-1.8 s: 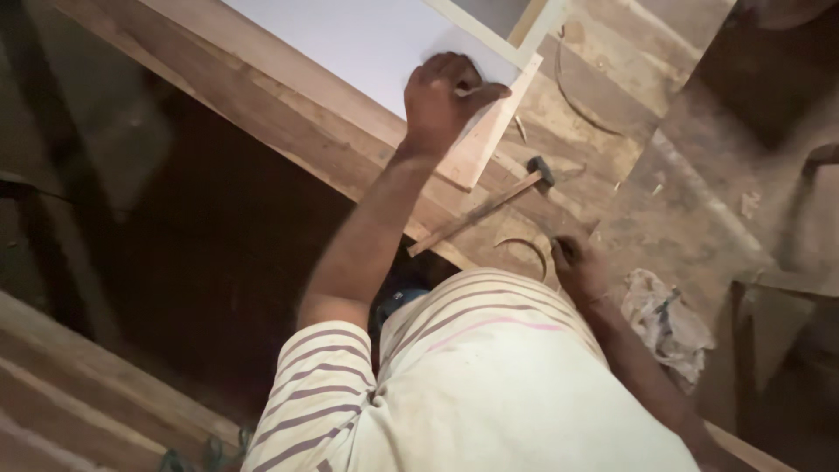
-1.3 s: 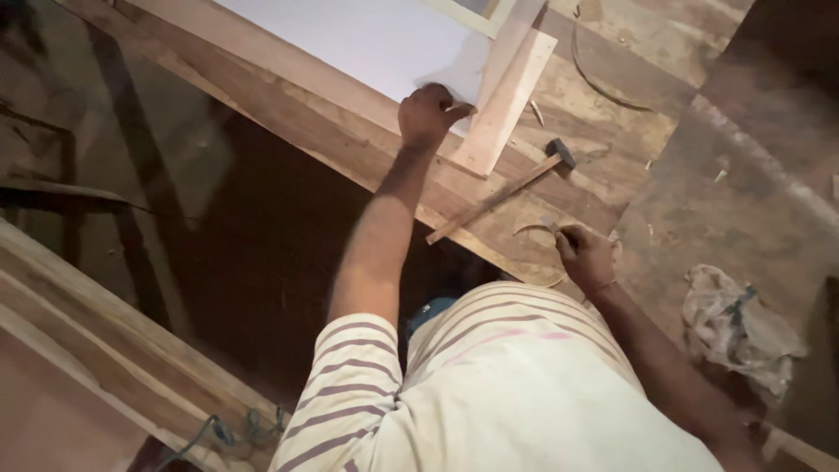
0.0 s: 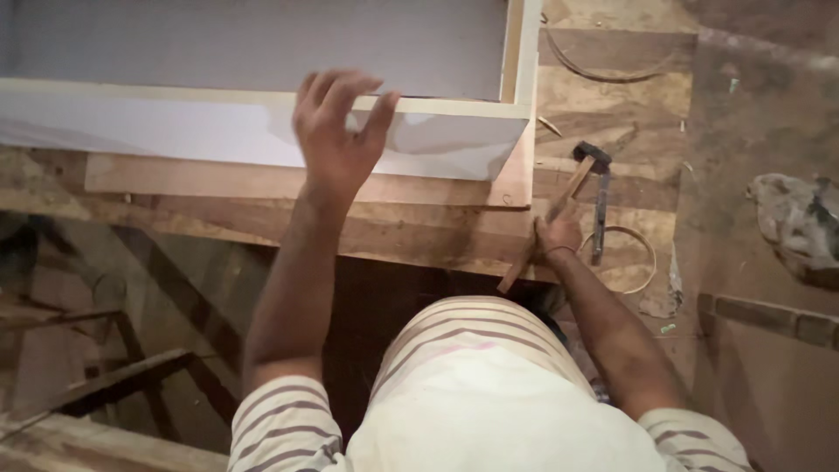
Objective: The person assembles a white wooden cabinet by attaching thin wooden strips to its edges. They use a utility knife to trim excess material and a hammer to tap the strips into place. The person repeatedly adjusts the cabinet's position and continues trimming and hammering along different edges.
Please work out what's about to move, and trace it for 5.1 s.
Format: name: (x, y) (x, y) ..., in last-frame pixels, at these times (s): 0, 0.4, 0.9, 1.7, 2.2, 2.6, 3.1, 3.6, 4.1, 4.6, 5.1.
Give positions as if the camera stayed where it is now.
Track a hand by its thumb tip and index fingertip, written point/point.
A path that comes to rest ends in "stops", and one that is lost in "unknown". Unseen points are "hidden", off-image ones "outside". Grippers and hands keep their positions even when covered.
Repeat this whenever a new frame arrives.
wooden-handled hammer: (557, 210) (581, 207) (552, 199) (540, 215) (532, 215) (530, 210) (539, 215) (535, 216) (540, 211) (542, 221) (516, 229)
left hand: (396, 92)/(376, 85) (458, 130)/(417, 102) stops
right hand: (536, 215)/(573, 194) (570, 198)/(572, 207) (546, 201)/(529, 212) (528, 210)/(517, 224) (522, 209)/(514, 223) (525, 210)/(517, 221) (534, 211)/(521, 226) (530, 214)/(518, 226) (530, 210)/(520, 221) (542, 215)/(527, 228) (512, 223)/(504, 236)

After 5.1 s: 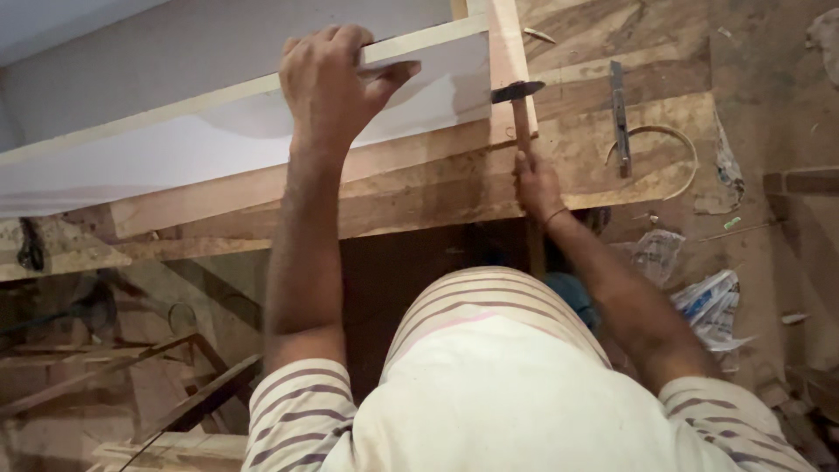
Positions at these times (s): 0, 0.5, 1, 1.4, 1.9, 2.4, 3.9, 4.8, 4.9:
wooden-handled hammer: (526, 160) (523, 164) (523, 164) (520, 165) (527, 171) (572, 153) (569, 134) stops
left hand: (422, 70)/(368, 47) (415, 71)/(368, 44) (419, 70)/(366, 48) (417, 70)/(367, 45) (419, 69)/(367, 49) (418, 71)/(368, 51) (494, 58)/(434, 30) stops
right hand: (519, 155)/(515, 171) (515, 155)/(513, 171) (514, 158)/(511, 168) (516, 159)/(518, 167) (511, 165)/(516, 165) (552, 141)/(576, 124) (582, 189)/(586, 182) (609, 155)/(633, 137) (608, 151)/(641, 132)

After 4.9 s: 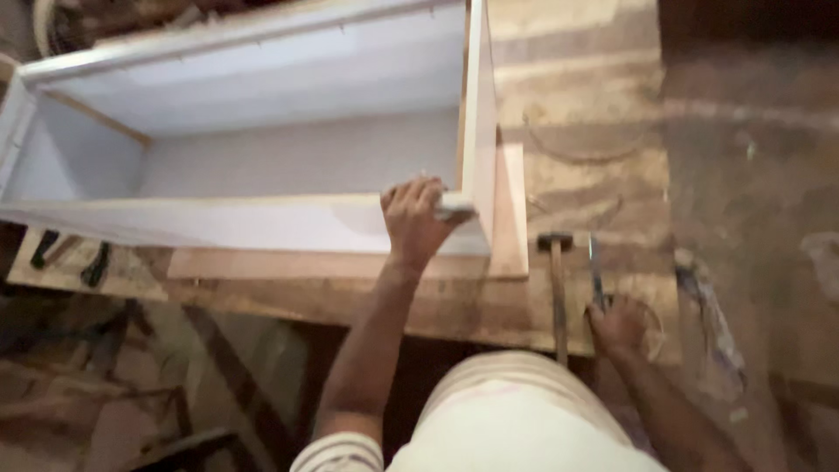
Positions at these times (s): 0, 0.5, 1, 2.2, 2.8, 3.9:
flat metal utility knife: (596, 282) (594, 279) (598, 278) hidden hidden (289, 105)
left hand: (479, 213)/(443, 193) (476, 210)/(443, 195) (478, 209)/(446, 191) outside/(156, 469) outside/(11, 456) (107, 194)/(86, 214)
right hand: (587, 304)/(616, 295) (589, 295)/(607, 292) (585, 295)/(605, 288) (529, 285)/(543, 276) (519, 223)/(534, 221) (285, 124)/(301, 120)

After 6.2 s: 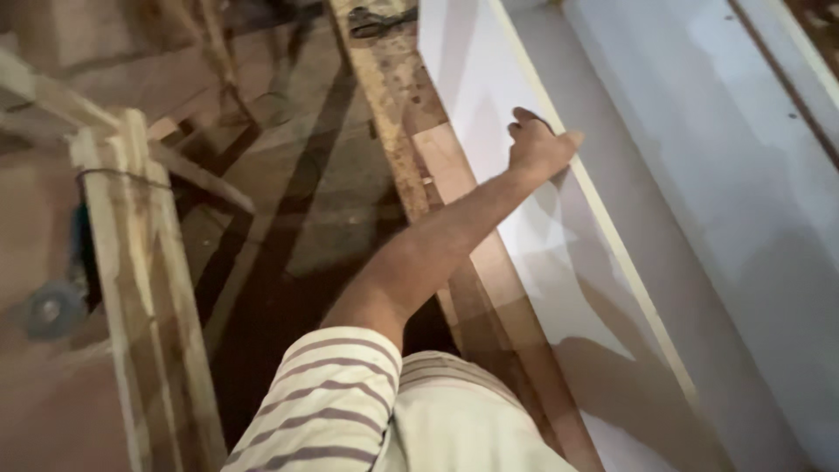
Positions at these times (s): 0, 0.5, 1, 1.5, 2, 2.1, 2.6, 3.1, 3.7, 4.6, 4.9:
left hand: (578, 138)/(510, 110) (576, 131)/(515, 100) (571, 214)/(578, 152) (619, 339)/(646, 298) outside/(708, 442) outside outside outside outside outside outside

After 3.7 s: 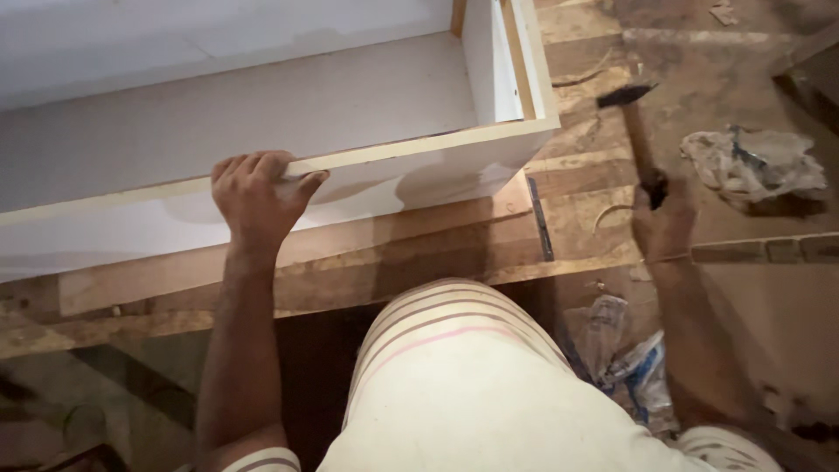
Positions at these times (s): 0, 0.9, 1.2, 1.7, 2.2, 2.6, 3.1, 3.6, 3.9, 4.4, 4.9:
wooden-handled hammer: (648, 170) (656, 178) (678, 168) (646, 183) (569, 257) (578, 252) stops
left hand: (327, 175)/(289, 164) (331, 174)/(287, 170) (329, 171)/(286, 168) (330, 171)/(288, 163) (327, 173)/(295, 154) (490, 162)/(518, 130) (528, 141)/(564, 112) (530, 141)/(571, 126) (528, 144)/(582, 106) (530, 139)/(579, 104) (532, 136)/(577, 105)
right hand: (639, 189)/(654, 176) (671, 216)/(659, 180) (685, 206)/(665, 166) (649, 214)/(650, 186) (562, 242)/(573, 227) (559, 250)/(572, 241) (550, 260)/(565, 256) (550, 256)/(564, 252) (550, 256)/(566, 250) stops

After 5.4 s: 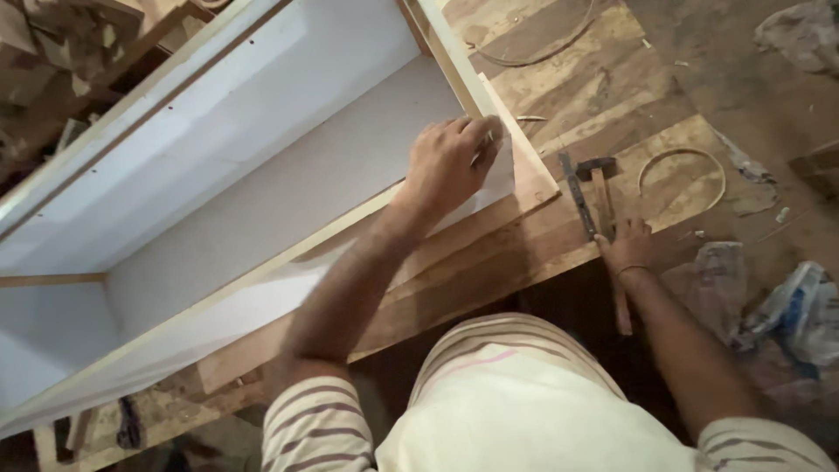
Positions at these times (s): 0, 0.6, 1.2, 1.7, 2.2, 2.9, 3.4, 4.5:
wooden-handled hammer: (610, 233) (610, 233) (605, 219) (594, 143) (590, 208) (607, 227) stops
flat metal utility knife: (578, 197) (578, 197) (578, 197) (578, 197) (578, 197) (573, 184) (554, 175) (492, 156)
left hand: (497, 144)/(494, 125) (510, 148)/(486, 121) (379, 220)/(338, 200) (376, 217)/(333, 199) (372, 219)/(336, 202) (376, 217)/(341, 204) (427, 203)/(410, 163) (488, 143)/(482, 137)
right hand: (593, 234)/(615, 217) (591, 229)/(615, 215) (602, 198)/(606, 211) (634, 135)/(642, 132) (591, 189)/(608, 187) (562, 195)/(572, 187) (555, 177)/(547, 173) (487, 168)/(501, 155)

